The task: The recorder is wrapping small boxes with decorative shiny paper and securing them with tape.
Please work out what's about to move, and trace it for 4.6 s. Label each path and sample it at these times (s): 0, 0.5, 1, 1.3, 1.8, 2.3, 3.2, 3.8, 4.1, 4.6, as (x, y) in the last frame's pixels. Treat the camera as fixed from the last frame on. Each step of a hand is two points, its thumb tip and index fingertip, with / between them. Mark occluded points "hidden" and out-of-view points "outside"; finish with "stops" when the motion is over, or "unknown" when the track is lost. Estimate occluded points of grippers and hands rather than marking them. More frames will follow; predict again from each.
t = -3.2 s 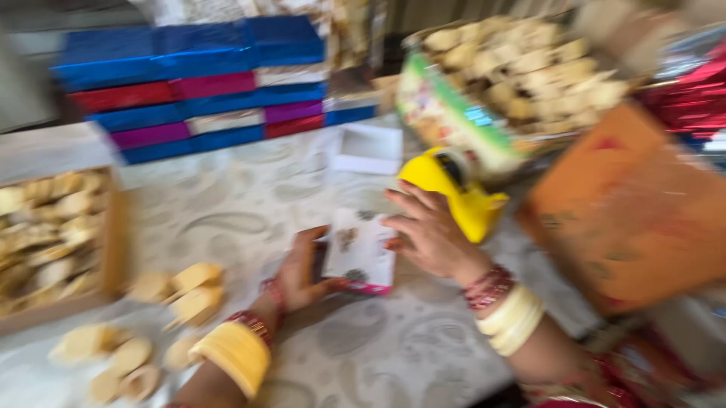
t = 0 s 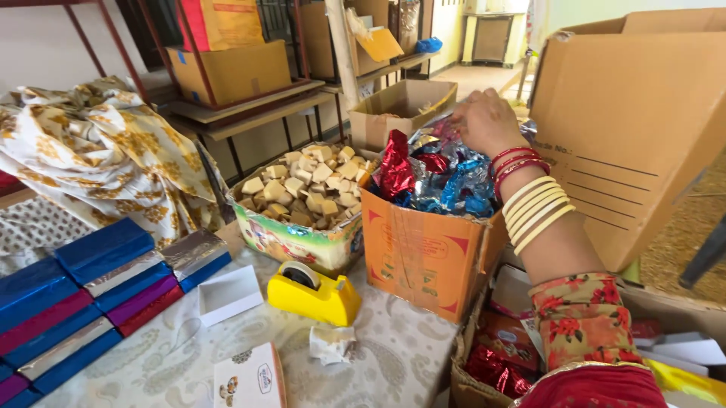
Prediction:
red and silver foil wrapping sheet: (442, 131) (434, 138) (362, 205) (278, 396) outside outside outside outside outside outside
right hand: (459, 132)/(455, 126) (451, 139)/(455, 135) (407, 203)/(391, 197) (302, 371)/(295, 375) outside/(235, 394) (278, 367)/(270, 349) outside (292, 360)/(275, 341) outside/(255, 385) (272, 406)/(258, 407)

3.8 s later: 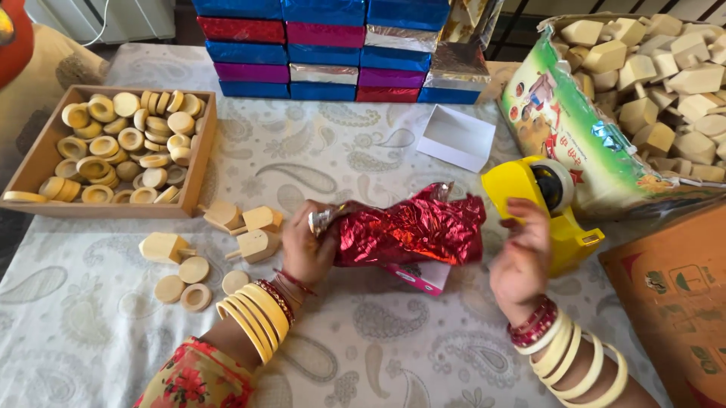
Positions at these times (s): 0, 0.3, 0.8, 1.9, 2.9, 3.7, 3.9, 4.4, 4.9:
small white printed box with pink sides: (422, 273) (422, 273) (422, 273) (422, 273) (422, 273) (422, 273) (422, 273) (422, 273) (439, 234)
red and silver foil wrapping sheet: (408, 231) (416, 251) (420, 256) (387, 321) (370, 258) (409, 244) (405, 243) (369, 272) (386, 270)
left hand: (333, 227)/(338, 213) (368, 297)/(381, 285) (375, 299)/(402, 256) (390, 273)/(383, 268) (238, 158)/(244, 154) (339, 227)/(354, 214) (385, 300)/(403, 286) (390, 311)/(400, 245) (393, 309)/(394, 236)
right hand: (495, 251)/(496, 221) (450, 272)/(460, 243) (446, 265)/(438, 256) (419, 295)/(434, 292) (451, 273)/(457, 269) (415, 305)/(421, 298) (409, 317)/(415, 309) (411, 375)/(415, 361) (457, 238)/(459, 221)

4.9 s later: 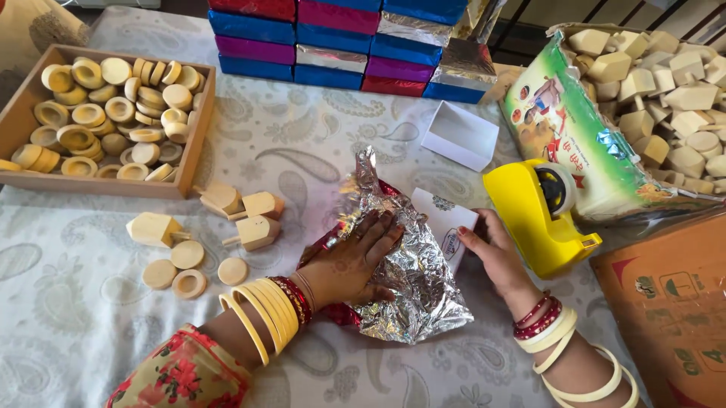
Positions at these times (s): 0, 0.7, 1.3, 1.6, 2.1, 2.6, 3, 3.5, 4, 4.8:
small white printed box with pink sides: (445, 227) (471, 215) (392, 259) (399, 265) (403, 264) (400, 258) (402, 238) (404, 238) (402, 249) (392, 248)
red and silver foil wrapping sheet: (391, 261) (404, 274) (402, 271) (405, 274) (405, 274) (396, 249) (408, 251) (403, 250) (394, 255) (387, 261)
left hand: (396, 300)/(399, 227) (391, 252)/(406, 212) (334, 190)/(353, 193) (387, 253)/(386, 223) (395, 282)/(398, 228) (413, 346)/(419, 332) (388, 258)/(379, 253) (386, 257)/(373, 252) (381, 256)/(373, 243) (370, 220)/(355, 188)
right hand: (460, 232)/(462, 215) (519, 229)/(527, 196) (432, 271)/(431, 246) (429, 279)/(446, 235) (427, 301)/(424, 262) (436, 296)/(430, 257) (503, 263)/(462, 228) (460, 247)/(469, 233) (408, 334)/(398, 267) (432, 305)/(433, 232)

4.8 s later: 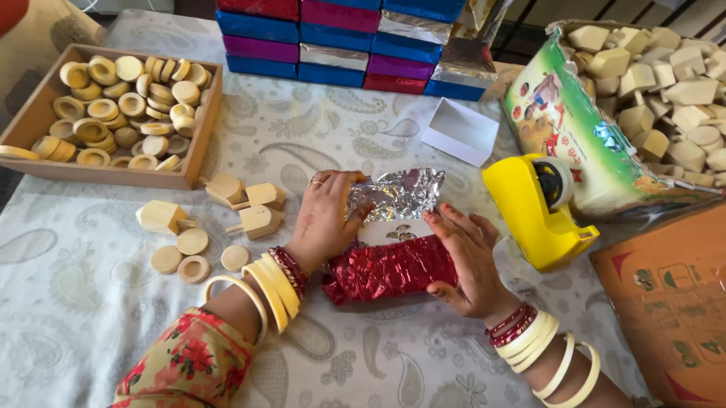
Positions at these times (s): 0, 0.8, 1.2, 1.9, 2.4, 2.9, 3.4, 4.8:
left hand: (372, 208)/(358, 177) (378, 225)/(376, 214) (381, 264)/(388, 233) (388, 265)/(374, 229) (393, 265)/(381, 250) (397, 283)/(389, 266) (386, 289)/(392, 268) (395, 288)/(399, 279)
right hand: (432, 285)/(433, 217) (403, 284)/(399, 240) (414, 280)/(405, 238) (425, 259)/(417, 253) (428, 262)/(419, 253) (422, 283)/(420, 257) (430, 263)/(428, 246) (494, 220)/(497, 220)

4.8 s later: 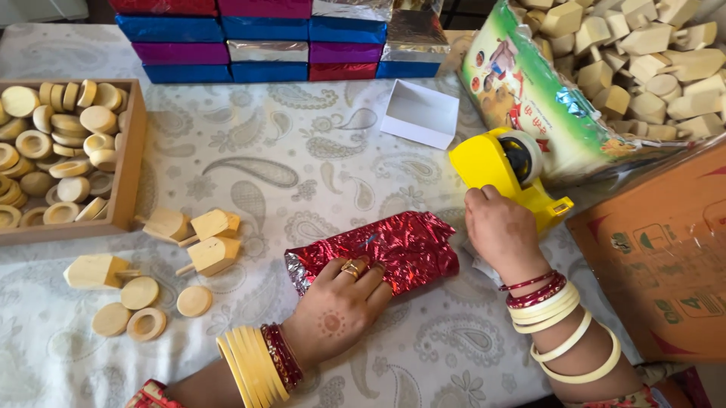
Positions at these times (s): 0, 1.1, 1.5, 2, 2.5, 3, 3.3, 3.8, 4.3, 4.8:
red and silver foil wrapping sheet: (374, 255) (377, 240) (379, 237) (380, 239) (379, 241) (378, 242) (379, 243) (377, 243) (384, 244) (376, 232)
left hand: (373, 304)/(376, 293) (377, 282)/(361, 236) (367, 269)/(366, 257) (359, 267)/(367, 254) (358, 277)/(371, 261) (368, 307)/(370, 274) (367, 304)/(369, 279) (364, 303)/(370, 281) (366, 303)/(385, 282) (368, 282)/(378, 264)
right hand: (469, 207)/(472, 207) (407, 275)/(393, 244) (409, 275)/(395, 247) (413, 274)/(397, 252) (414, 274)/(396, 254) (413, 276)/(397, 257) (407, 282)/(397, 266) (403, 283)/(396, 272) (489, 207)/(498, 192) (548, 203)/(549, 198)

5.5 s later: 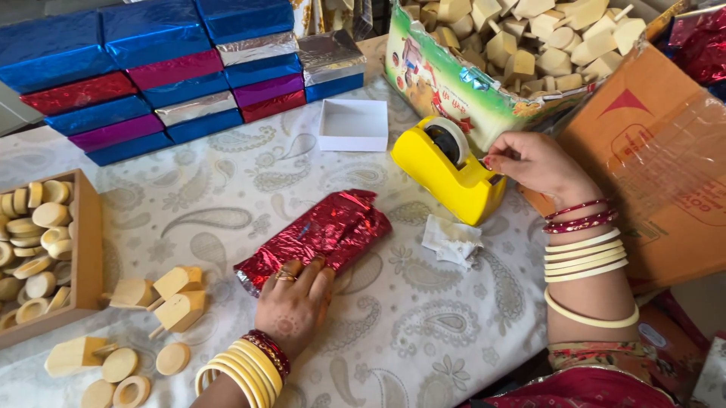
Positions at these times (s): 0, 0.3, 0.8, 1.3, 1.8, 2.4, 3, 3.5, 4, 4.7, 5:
red and silver foil wrapping sheet: (315, 241) (305, 239) (303, 239) (310, 242) (291, 254) (296, 252) (309, 238) (316, 239) (311, 238) stops
left hand: (325, 293)/(328, 267) (321, 285)/(319, 263) (320, 287)/(318, 263) (326, 295)/(331, 269) (329, 300)/(330, 279) (332, 302)/(335, 279) (340, 293)/(319, 256) (333, 284)/(315, 247) (328, 282)/(321, 255) stops
right hand: (489, 165)/(489, 165) (510, 176)/(511, 157) (509, 188)/(508, 169) (391, 230)/(380, 205) (317, 243)/(293, 207) (331, 248)/(318, 186) (350, 216)/(339, 187) (486, 162)/(487, 148) (487, 166)/(487, 165) (518, 186)/(523, 157) (509, 185)/(514, 169)

